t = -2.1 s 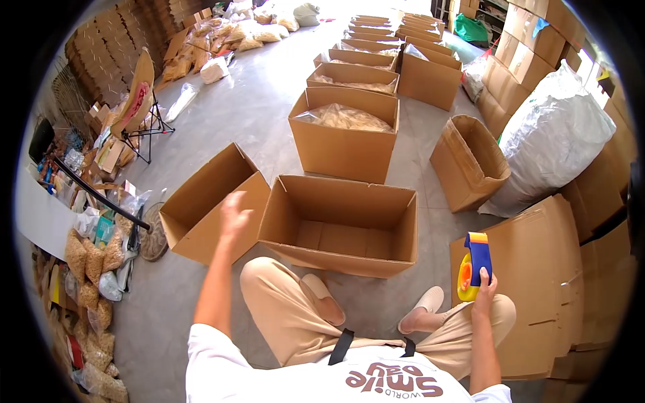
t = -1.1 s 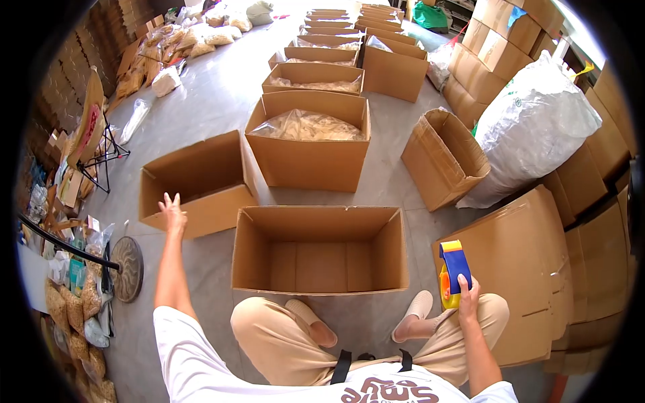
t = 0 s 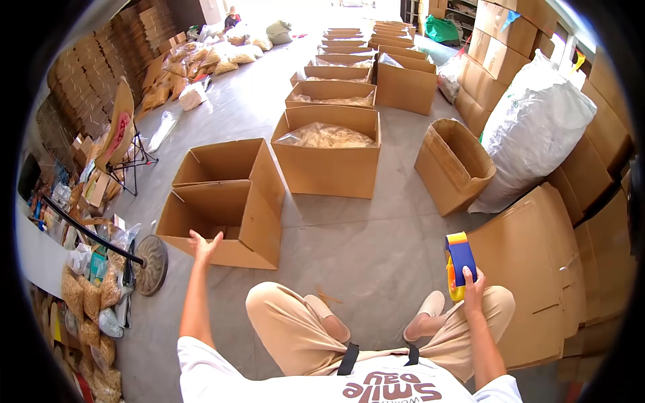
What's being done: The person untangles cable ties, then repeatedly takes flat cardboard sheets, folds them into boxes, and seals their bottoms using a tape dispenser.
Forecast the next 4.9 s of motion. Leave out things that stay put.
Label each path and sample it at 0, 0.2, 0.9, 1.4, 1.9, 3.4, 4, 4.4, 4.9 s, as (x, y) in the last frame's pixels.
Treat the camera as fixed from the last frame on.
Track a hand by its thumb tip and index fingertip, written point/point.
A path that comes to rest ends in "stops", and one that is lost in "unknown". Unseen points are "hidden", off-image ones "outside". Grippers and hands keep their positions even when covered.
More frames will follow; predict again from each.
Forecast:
blue and orange tape dispenser: (459, 262) (469, 264) (570, 287) (561, 301) (539, 325) (414, 270) (425, 280) (432, 220) (448, 253)
open brown cardboard box: (220, 223) (217, 220) (215, 186) stops
brown cardboard carton: (520, 270) (520, 270) (520, 270) (514, 280) (501, 298) (352, 284) (345, 279) (371, 266) (353, 274)
left hand: (219, 240)/(191, 224) (230, 223)/(232, 237) (254, 205)/(243, 201) (274, 232)/(264, 216) (494, 273)/(517, 268) (321, 232)/(301, 211) (308, 257)/(303, 246) (355, 314)/(340, 284) (295, 210)/(292, 200)
right hand: (467, 266)/(461, 269) (476, 271)/(470, 273) (555, 297)/(571, 298) (546, 306)/(558, 306) (517, 339)/(538, 334) (402, 310)/(422, 269) (412, 306)/(436, 284) (412, 234)/(434, 225) (426, 282)/(457, 254)

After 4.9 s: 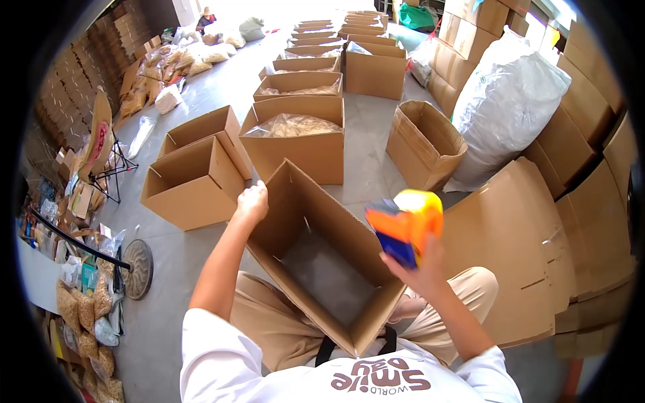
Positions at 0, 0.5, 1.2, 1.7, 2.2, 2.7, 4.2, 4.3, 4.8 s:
blue and orange tape dispenser: (406, 227) (357, 285) (413, 213) (394, 245) (319, 226) (335, 249) (341, 256) (343, 254) (428, 303)
brown cardboard carton: (322, 257) (333, 260) (342, 262) (344, 264) (347, 274) (341, 265) (349, 266) (341, 253) (351, 266)
left hand: (260, 198)/(257, 189) (254, 272)/(258, 244) (310, 248)/(275, 209) (300, 222)/(286, 210) (300, 226)/(289, 213) (298, 215)/(304, 228) (291, 243)/(286, 243) (290, 218)/(292, 231) (296, 218)/(294, 230)
right hand: (386, 258)/(415, 227) (357, 310)/(367, 293) (417, 210)/(413, 208) (388, 258)/(389, 247) (335, 223)/(330, 231) (349, 249)/(344, 254) (355, 261)/(354, 261) (355, 260)/(354, 260) (439, 308)/(434, 302)

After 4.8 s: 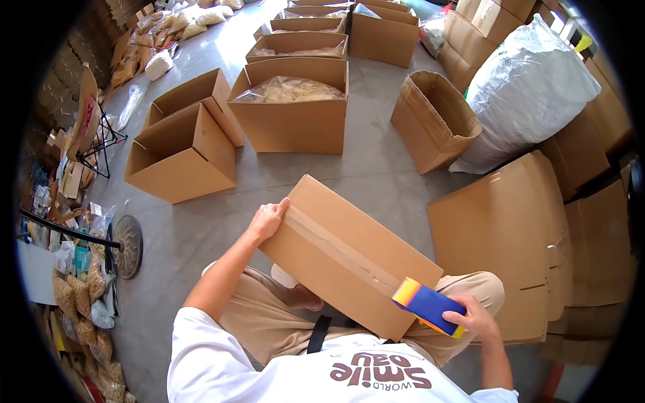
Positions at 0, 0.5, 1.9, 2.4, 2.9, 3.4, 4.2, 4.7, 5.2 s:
blue and orange tape dispenser: (429, 307) (363, 259) (397, 271) (269, 195) (495, 230) (557, 283) (551, 282) (523, 310) (567, 321)
brown cardboard carton: (348, 257) (289, 213) (315, 234) (172, 153) (185, 196) stops
brown cardboard carton: (491, 242) (491, 242) (491, 242) (491, 242) (491, 242) (491, 242) (502, 248) (484, 270) (456, 237)
left hand: (288, 199)/(286, 210) (300, 209)/(279, 179) (254, 197)/(234, 187) (116, 262)/(108, 254) (170, 222)/(187, 217) (233, 221)/(236, 215) (289, 226)/(290, 216) (477, 240)/(504, 238) (441, 195)/(445, 189)
right hand: (441, 316)/(435, 306) (375, 267)/(374, 263) (402, 256)/(394, 254) (276, 233)/(282, 212) (473, 257)/(490, 234) (540, 285)/(559, 287) (534, 287)/(548, 287) (500, 324)/(526, 319) (540, 322)/(572, 315)

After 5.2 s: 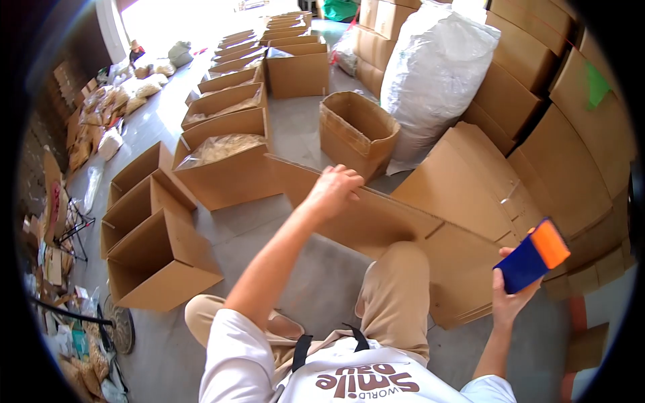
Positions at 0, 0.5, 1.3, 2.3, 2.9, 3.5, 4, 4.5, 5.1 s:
blue and orange tape dispenser: (531, 256) (417, 173) (326, 268) (343, 247) (304, 194) (327, 257) (339, 190) (346, 248) (319, 236)
brown cardboard carton: (398, 230) (268, 247) (261, 277) (256, 277) (275, 265) (304, 259) (299, 256) (300, 266) (302, 266)
left hand: (354, 196)/(355, 190) (201, 232)/(198, 225) (214, 269)/(197, 260) (222, 288)/(224, 282) (203, 234)/(170, 219) (248, 292)/(238, 266) (248, 274)/(253, 242) (253, 243)/(234, 235) (243, 233)/(230, 225)
right hand: (498, 270)/(534, 248) (393, 212)/(413, 174) (325, 306)/(337, 265) (333, 275)/(354, 254) (291, 223)/(314, 195) (318, 287)/(338, 265) (336, 212)/(339, 197) (344, 257)/(339, 254) (321, 239)/(320, 240)

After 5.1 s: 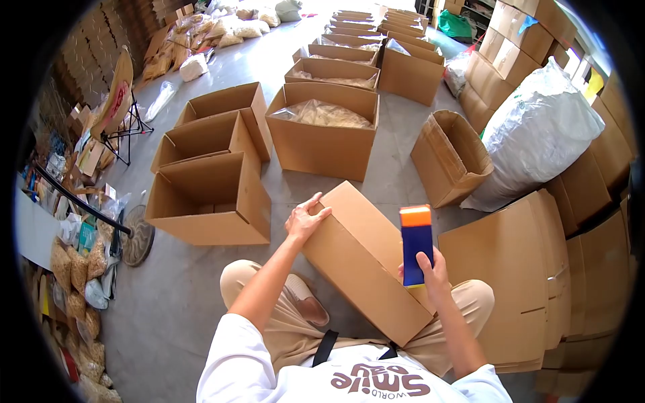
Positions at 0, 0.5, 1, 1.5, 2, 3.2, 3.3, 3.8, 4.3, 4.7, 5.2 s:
blue and orange tape dispenser: (416, 245) (355, 232) (365, 240) (356, 237) (371, 252) (431, 311) (418, 297) (437, 322) (376, 308) (437, 298) (455, 257)
brown cardboard carton: (368, 262) (373, 266) (369, 262) (369, 262) (369, 262) (369, 258) (352, 244) (332, 220) (322, 216) (359, 257) (322, 235)
left hand: (331, 208)/(316, 194) (331, 214)/(321, 199) (338, 205)/(344, 220) (337, 207)/(336, 214) (305, 195)/(302, 199) (318, 193)/(305, 180) (332, 206)/(318, 185) unknown
right hand: (420, 250)/(413, 248) (369, 233)/(364, 240) (379, 244)/(371, 247) (369, 241)/(363, 241) (382, 258)/(381, 259) (442, 317)/(439, 316) (429, 303)/(425, 304) (441, 326)/(439, 321) (368, 300)/(377, 305) (450, 289)/(438, 291) (468, 259)/(456, 254)

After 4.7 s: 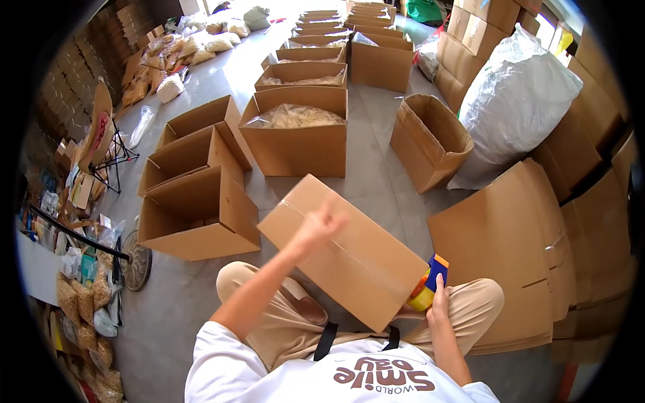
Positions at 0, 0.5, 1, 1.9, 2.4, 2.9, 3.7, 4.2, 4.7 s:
blue and orange tape dispenser: (429, 283) (436, 239) (235, 236) (415, 205) (546, 261) (557, 282) (538, 307) (543, 318) (557, 220)
brown cardboard carton: (345, 252) (292, 233) (136, 218) (192, 262) (203, 160) stops
flat brown cardboard sheet: (494, 252) (494, 252) (494, 252) (494, 252) (494, 252) (494, 252) (502, 274) (461, 263) (348, 207)
left hand: (348, 221)/(332, 202) (200, 195)/(189, 194) (96, 322)/(93, 300) (188, 290)/(187, 292) (199, 170)/(191, 179) (280, 247)/(285, 233) (402, 246)/(429, 217) (461, 244)/(467, 240) (310, 181)/(313, 172)
right hand: (441, 272)/(430, 276) (449, 239)/(437, 236) (251, 285)/(247, 253) (430, 220)/(426, 211) (544, 270)/(541, 261) (540, 287)/(558, 284) (517, 318)/(538, 313) (517, 332)/(540, 322) (532, 244)/(553, 227)

